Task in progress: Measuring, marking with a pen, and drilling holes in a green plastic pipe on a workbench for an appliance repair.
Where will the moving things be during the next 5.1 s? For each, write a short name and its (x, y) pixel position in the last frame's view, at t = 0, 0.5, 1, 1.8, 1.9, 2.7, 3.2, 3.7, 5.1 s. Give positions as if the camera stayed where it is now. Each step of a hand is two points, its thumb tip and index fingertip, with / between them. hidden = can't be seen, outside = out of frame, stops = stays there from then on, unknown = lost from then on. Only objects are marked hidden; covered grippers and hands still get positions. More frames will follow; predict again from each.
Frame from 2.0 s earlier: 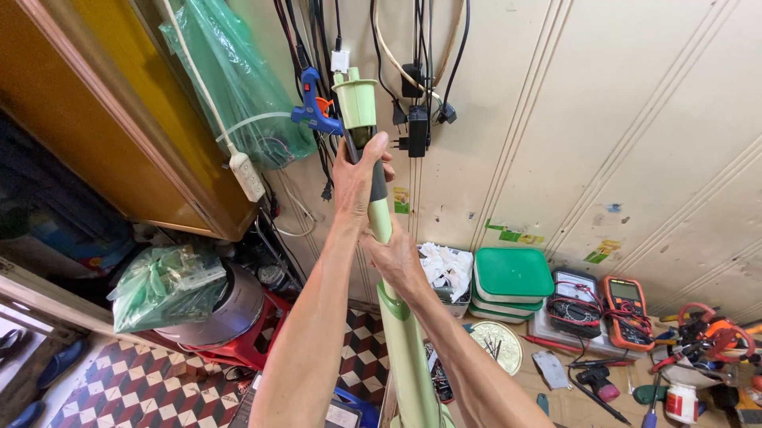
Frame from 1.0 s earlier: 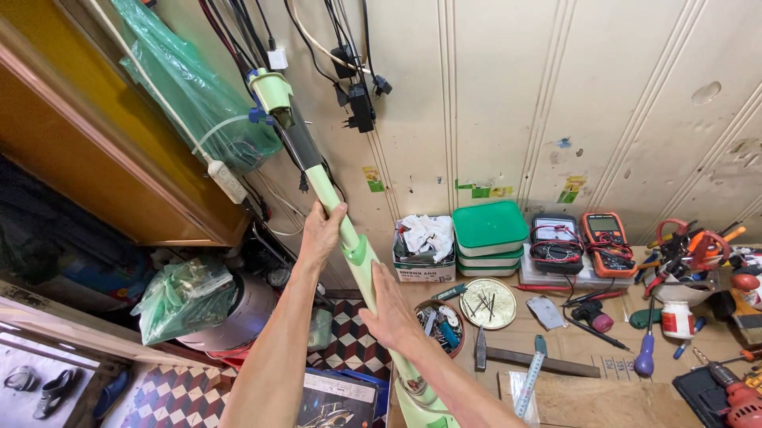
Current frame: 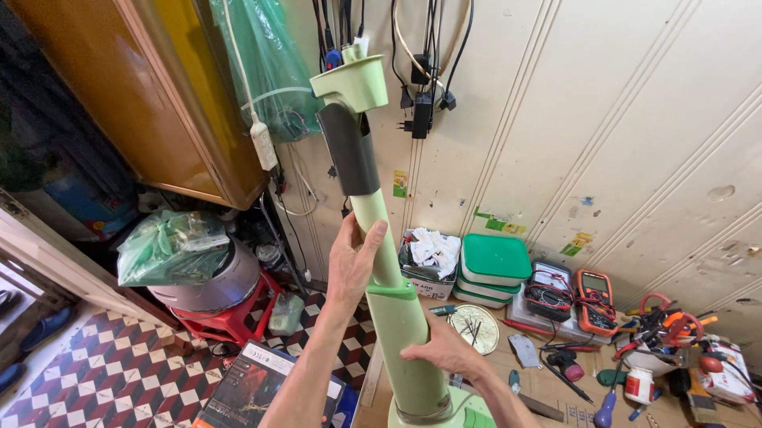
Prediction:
light green plastic fan stand with dark sleeve: (392, 295) (463, 326) outside outside outside outside outside outside (724, 408)
left hand: (387, 227)/(364, 212) (483, 238)/(453, 201) (703, 304)/(658, 232) outside outside outside outside outside outside
right hand: (404, 354)/(403, 304) (462, 368)/(446, 329) (548, 398)/(594, 364) outside/(730, 420) outside outside outside outside outside

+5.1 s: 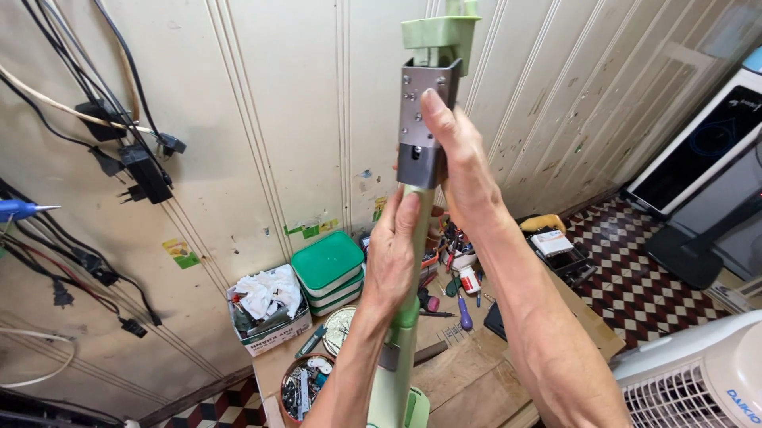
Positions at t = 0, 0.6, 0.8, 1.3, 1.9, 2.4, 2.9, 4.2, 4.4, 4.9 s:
light green plastic fan stand with dark sleeve: (406, 316) (342, 299) (332, 332) (248, 382) outside outside outside outside outside outside
left hand: (411, 196)/(425, 186) (317, 179)/(355, 210) (275, 201)/(334, 211) (82, 254)/(73, 226) outside outside outside outside outside outside
right hand: (437, 104)/(415, 114) (337, 296)/(338, 249) (317, 313)/(313, 287) (234, 390)/(235, 358) outside outside outside outside outside outside

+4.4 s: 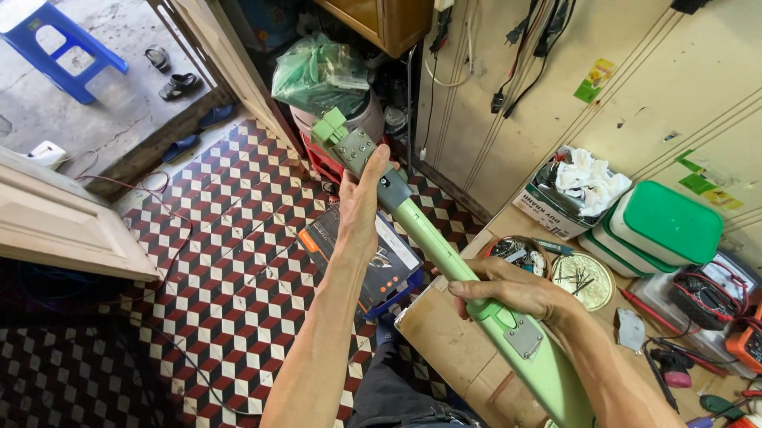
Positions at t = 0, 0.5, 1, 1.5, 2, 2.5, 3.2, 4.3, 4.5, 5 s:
light green plastic fan stand with dark sleeve: (488, 311) (507, 321) (485, 324) (437, 298) (430, 297) (426, 289) (428, 286) (472, 283) stops
left hand: (381, 157)/(381, 154) (386, 170)/(408, 173) (404, 201)/(398, 210) (364, 255)/(390, 268) (375, 214)/(377, 221) (372, 208)/(375, 216) (380, 203)/(382, 211) (405, 184)/(416, 187) (414, 175)/(422, 178) (416, 176)/(424, 180)
right hand: (453, 291)/(450, 295) (492, 293)/(444, 299) (454, 289)/(452, 287) (433, 306)/(438, 285) (426, 307)/(425, 271) (422, 302)/(422, 265) (423, 298)/(424, 265) (456, 295)/(466, 258) (455, 291)/(466, 256) (457, 288)/(468, 255)

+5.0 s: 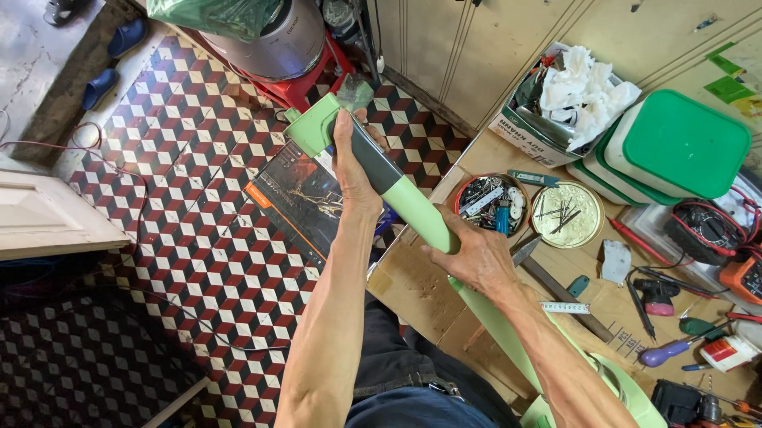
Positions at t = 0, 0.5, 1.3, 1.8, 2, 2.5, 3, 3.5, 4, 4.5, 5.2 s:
light green plastic fan stand with dark sleeve: (444, 244) (446, 248) (457, 242) (672, 356) outside (600, 417) (516, 361) (529, 368) (530, 347) (506, 322) (502, 320)
left hand: (345, 117)/(367, 113) (343, 119)/(366, 111) (437, 245)/(456, 244) (668, 397)/(647, 310) outside (553, 424)/(640, 396) (487, 378)/(540, 346) (503, 386)/(548, 349) (496, 355)/(541, 323) (475, 333)/(523, 306) (474, 326)/(521, 303)
right hand: (426, 254)/(439, 206) (425, 257)/(442, 210) (444, 244)/(450, 210) (735, 255)/outside outside outside (562, 397)/(540, 384) outside (635, 423)/(617, 414) (607, 412)/(586, 400) (608, 387)/(588, 395)

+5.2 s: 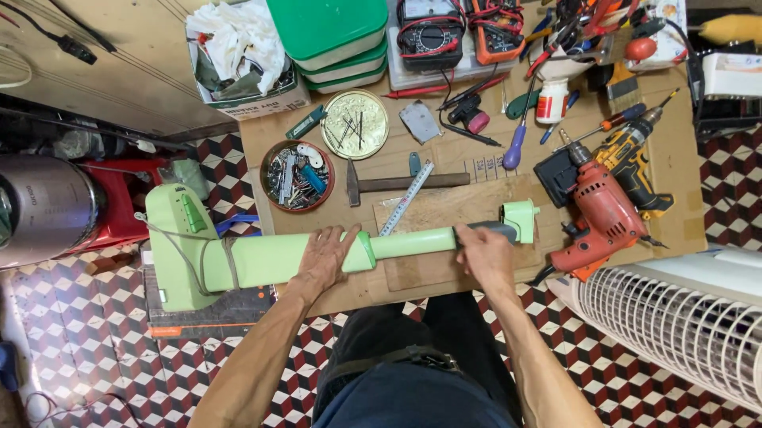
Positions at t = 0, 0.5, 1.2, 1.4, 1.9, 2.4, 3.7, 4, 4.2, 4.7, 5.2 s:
light green plastic fan stand with dark sleeve: (357, 252) (358, 256) (355, 253) (356, 250) (354, 252) (359, 255) (360, 256) (363, 255) (364, 256) (367, 264) (369, 261)
short white measuring tape strip: (407, 199) (397, 166) (409, 138) stops
left hand: (343, 278)/(356, 226) (341, 279)/(354, 228) (338, 279)/(351, 224) (339, 270)/(350, 222) (336, 280)/(350, 224) (343, 284)/(356, 227) (344, 283)/(357, 227) (349, 282)/(364, 228) (349, 285)/(366, 226) (354, 293)/(367, 232) (355, 291)/(369, 230)
right hand: (458, 227)/(462, 242) (429, 170)/(425, 167) (430, 240)/(436, 261) (437, 229)/(428, 258) (441, 240)/(438, 251) (501, 231)/(484, 241) (505, 237)/(490, 247) (508, 242)/(493, 248) (508, 245)/(492, 252) (566, 266)/(586, 274) (463, 265)/(455, 272)

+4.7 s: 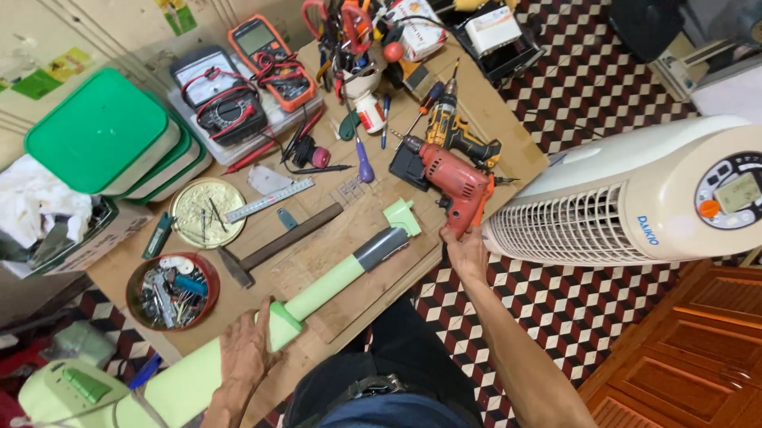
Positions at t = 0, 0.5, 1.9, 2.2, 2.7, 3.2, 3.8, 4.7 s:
light green plastic fan stand with dark sleeve: (281, 326) (282, 321) (261, 319) (262, 318) (262, 319) (291, 316) stops
left hand: (282, 360)/(265, 297) (284, 357)/(267, 294) (334, 286)/(332, 245) (331, 287)/(338, 241) (337, 290)/(340, 246) (372, 285)/(365, 245) (376, 285)/(371, 245) (382, 278)/(371, 249)
right hand: (445, 230)/(465, 227) (366, 276)/(368, 286) (361, 257)/(361, 276) (381, 233)/(381, 242) (370, 242)/(370, 247) (391, 239)/(388, 239) (394, 241)/(388, 244) (410, 224)/(410, 225)

